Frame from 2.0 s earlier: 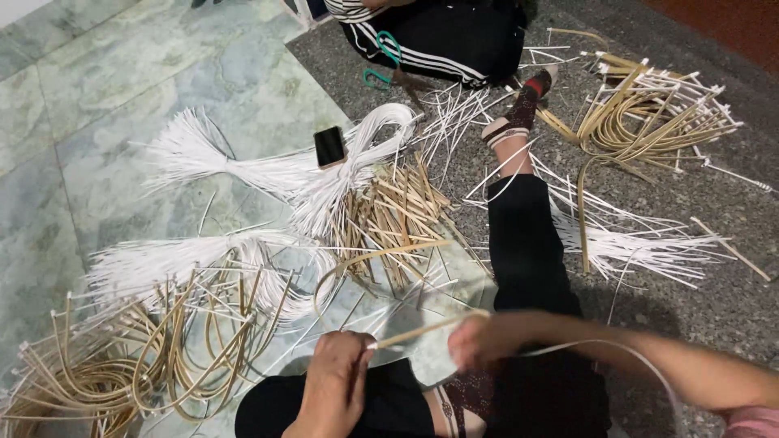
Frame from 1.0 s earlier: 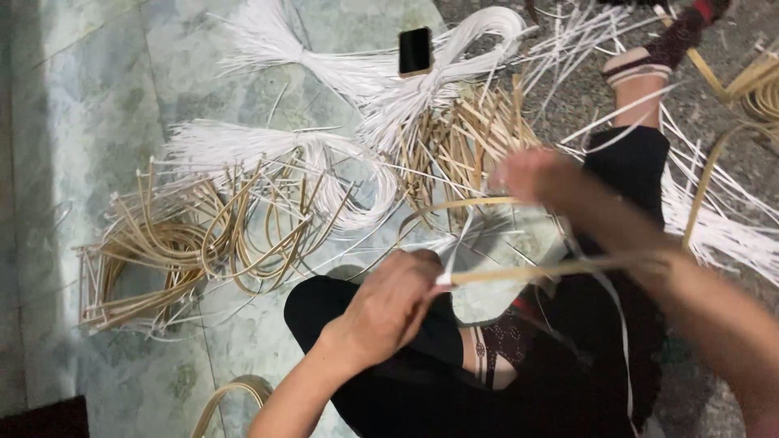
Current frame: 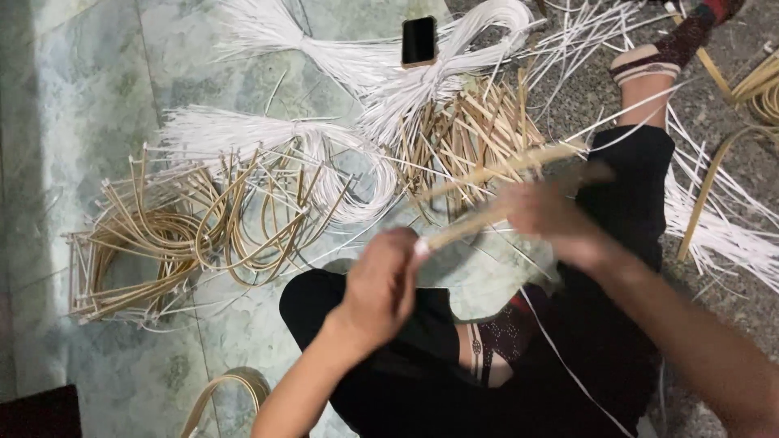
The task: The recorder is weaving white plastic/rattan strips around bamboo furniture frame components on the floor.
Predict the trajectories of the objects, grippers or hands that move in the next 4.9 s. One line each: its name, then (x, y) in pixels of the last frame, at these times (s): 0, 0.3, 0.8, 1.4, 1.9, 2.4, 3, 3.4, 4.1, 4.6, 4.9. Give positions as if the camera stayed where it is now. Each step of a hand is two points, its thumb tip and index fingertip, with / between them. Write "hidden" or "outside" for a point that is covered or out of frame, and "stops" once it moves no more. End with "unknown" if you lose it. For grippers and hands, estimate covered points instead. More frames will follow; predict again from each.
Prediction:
curved bamboo frame piece with crossbar: (441, 191) (355, 135) (409, 180) (465, 184) (450, 192) (443, 196) (400, 193) (383, 186) (435, 227) stops
white plastic weaving strip: (529, 298) (563, 246) (575, 224) (529, 219) (514, 237) (520, 261) (492, 377) (480, 355) (476, 319) (479, 171) (582, 241)
left hand: (417, 257)/(418, 246) (334, 193)/(332, 177) (435, 240)/(440, 221) (445, 275)/(449, 261) (437, 277)/(445, 253) (440, 280)/(446, 255) (441, 269)/(451, 243) (436, 268)/(435, 241) (410, 240)/(408, 219) (451, 279)/(444, 266) (412, 259)/(417, 245)
right hand: (506, 216)/(495, 219) (627, 293)/(607, 292) (489, 255)/(482, 217) (496, 247)/(495, 248) (491, 261)/(491, 270) (500, 284)/(501, 287) (508, 367)/(508, 375) (494, 353)/(494, 366) (481, 326)/(483, 333) (484, 179)/(481, 188) (621, 252)/(615, 250)

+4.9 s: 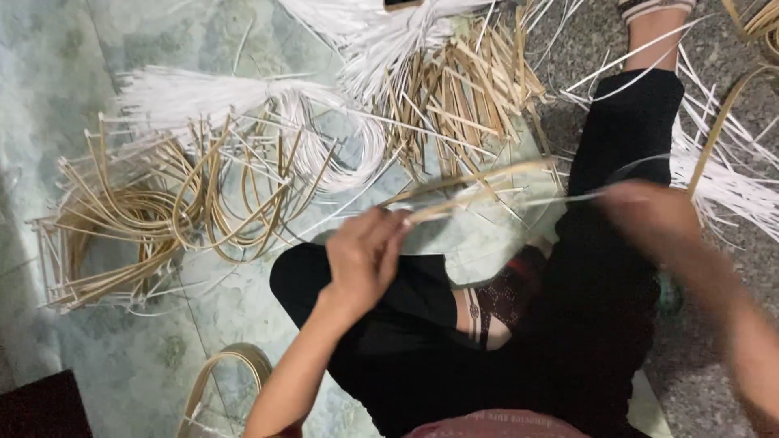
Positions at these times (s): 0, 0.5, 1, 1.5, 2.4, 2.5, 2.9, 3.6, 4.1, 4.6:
curved bamboo frame piece with crossbar: (426, 189) (431, 189) (412, 189) (418, 194) (412, 197) (410, 204) (418, 198) (407, 205) (413, 203) (419, 203)
white plastic weaving strip: (584, 197) (597, 200) (457, 176) (458, 181) (439, 287) (438, 187) (441, 275) (447, 179) (464, 180) (465, 177)
left hand: (404, 230)/(409, 214) (415, 232)/(418, 222) (438, 248)/(428, 236) (440, 252)/(435, 236) (409, 255)/(416, 227) (430, 257)/(424, 240) (415, 258)/(424, 228) (429, 262)/(424, 245) (435, 262)/(432, 246) (441, 263)/(434, 250)
right hand: (625, 209)/(618, 206) (518, 237)/(514, 203) (451, 192)/(451, 192) (461, 193)/(460, 202) (454, 280)/(449, 288) (449, 199)/(445, 208) (455, 265)/(449, 276) (449, 205)/(456, 215) (458, 202)/(459, 213) (466, 194)/(459, 196)

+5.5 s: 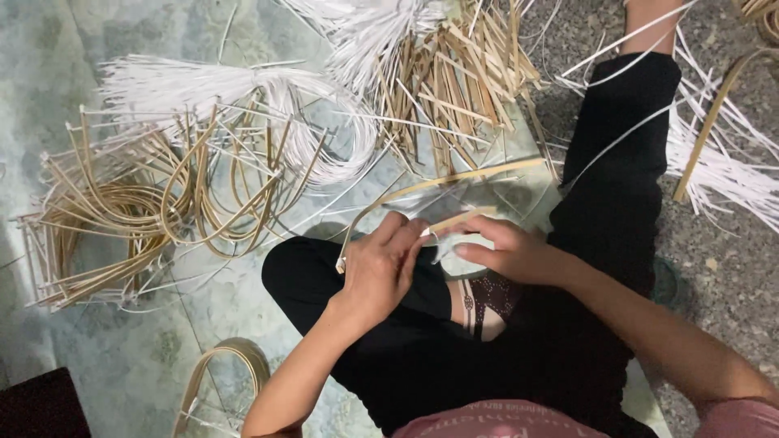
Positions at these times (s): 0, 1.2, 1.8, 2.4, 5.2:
white plastic weaving strip: (554, 201) (460, 272) (480, 204) (471, 205) hidden
left hand: (421, 241)/(424, 222) (413, 249)/(417, 229) (437, 266)/(439, 250) (433, 263)/(434, 246) (506, 188)/(517, 176)
right hand: (461, 256)/(448, 242) (461, 273)/(460, 280) (477, 224)/(474, 233) (460, 218)/(457, 224) (540, 171)/(529, 176)

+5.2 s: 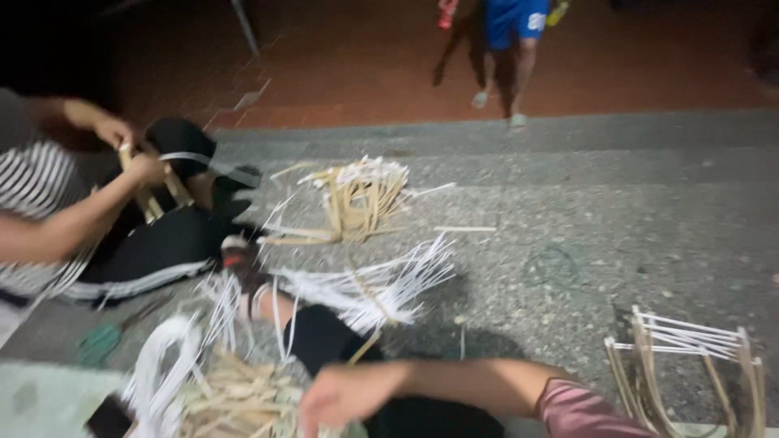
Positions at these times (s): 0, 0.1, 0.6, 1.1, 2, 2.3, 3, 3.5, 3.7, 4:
curved bamboo frame piece with crossbar: hidden hidden (276, 434) outside outside outside outside outside outside outside
white plastic weaving strip: hidden hidden outside (375, 402) outside (311, 405) outside outside outside (338, 406)
left hand: (330, 433)/(327, 417) outside outside outside outside outside outside outside outside outside
right hand: (309, 407)/(312, 415) (330, 426)/outside outside (376, 397)/(388, 416) outside (312, 387)/(322, 410) outside outside outside (353, 409)/(362, 407)

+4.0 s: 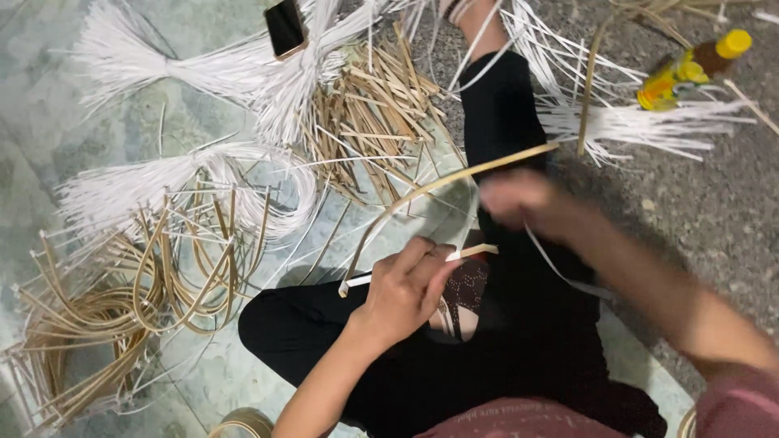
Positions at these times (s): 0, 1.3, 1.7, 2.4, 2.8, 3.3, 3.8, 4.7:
curved bamboo frame piece with crossbar: (414, 193) (399, 187) (399, 186) (406, 200) (397, 188) (403, 198) (396, 198) (392, 208)
white plastic weaving strip: (482, 189) (461, 190) (476, 231) (469, 193) (479, 279) (500, 311) (494, 234) (514, 289)
left hand: (454, 265)/(447, 250) (457, 268)/(455, 252) (452, 271)/(459, 247) (462, 270)/(460, 257) (452, 267)/(458, 245) (458, 275)/(467, 254) (467, 298)/(475, 285) (439, 258)/(446, 252)
right hand: (496, 201)/(505, 206) (472, 189)/(465, 208) (488, 235)/(484, 258) (481, 202)/(484, 217) (483, 287)/(483, 300) (507, 314)/(512, 327) (460, 206)/(474, 227) (475, 264)/(454, 255)

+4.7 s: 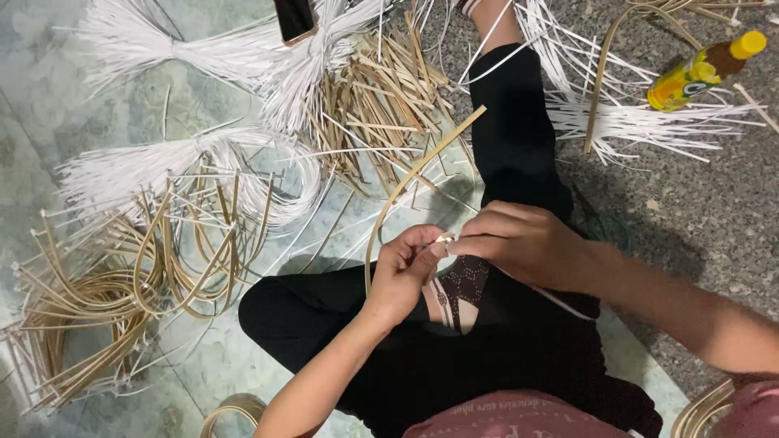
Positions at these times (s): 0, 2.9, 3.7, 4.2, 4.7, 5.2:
curved bamboo frame piece with crossbar: (396, 195) hidden hidden (327, 337) (314, 354) (315, 351)
white plastic weaving strip: (517, 280) hidden hidden (457, 196) (459, 199) (463, 205)

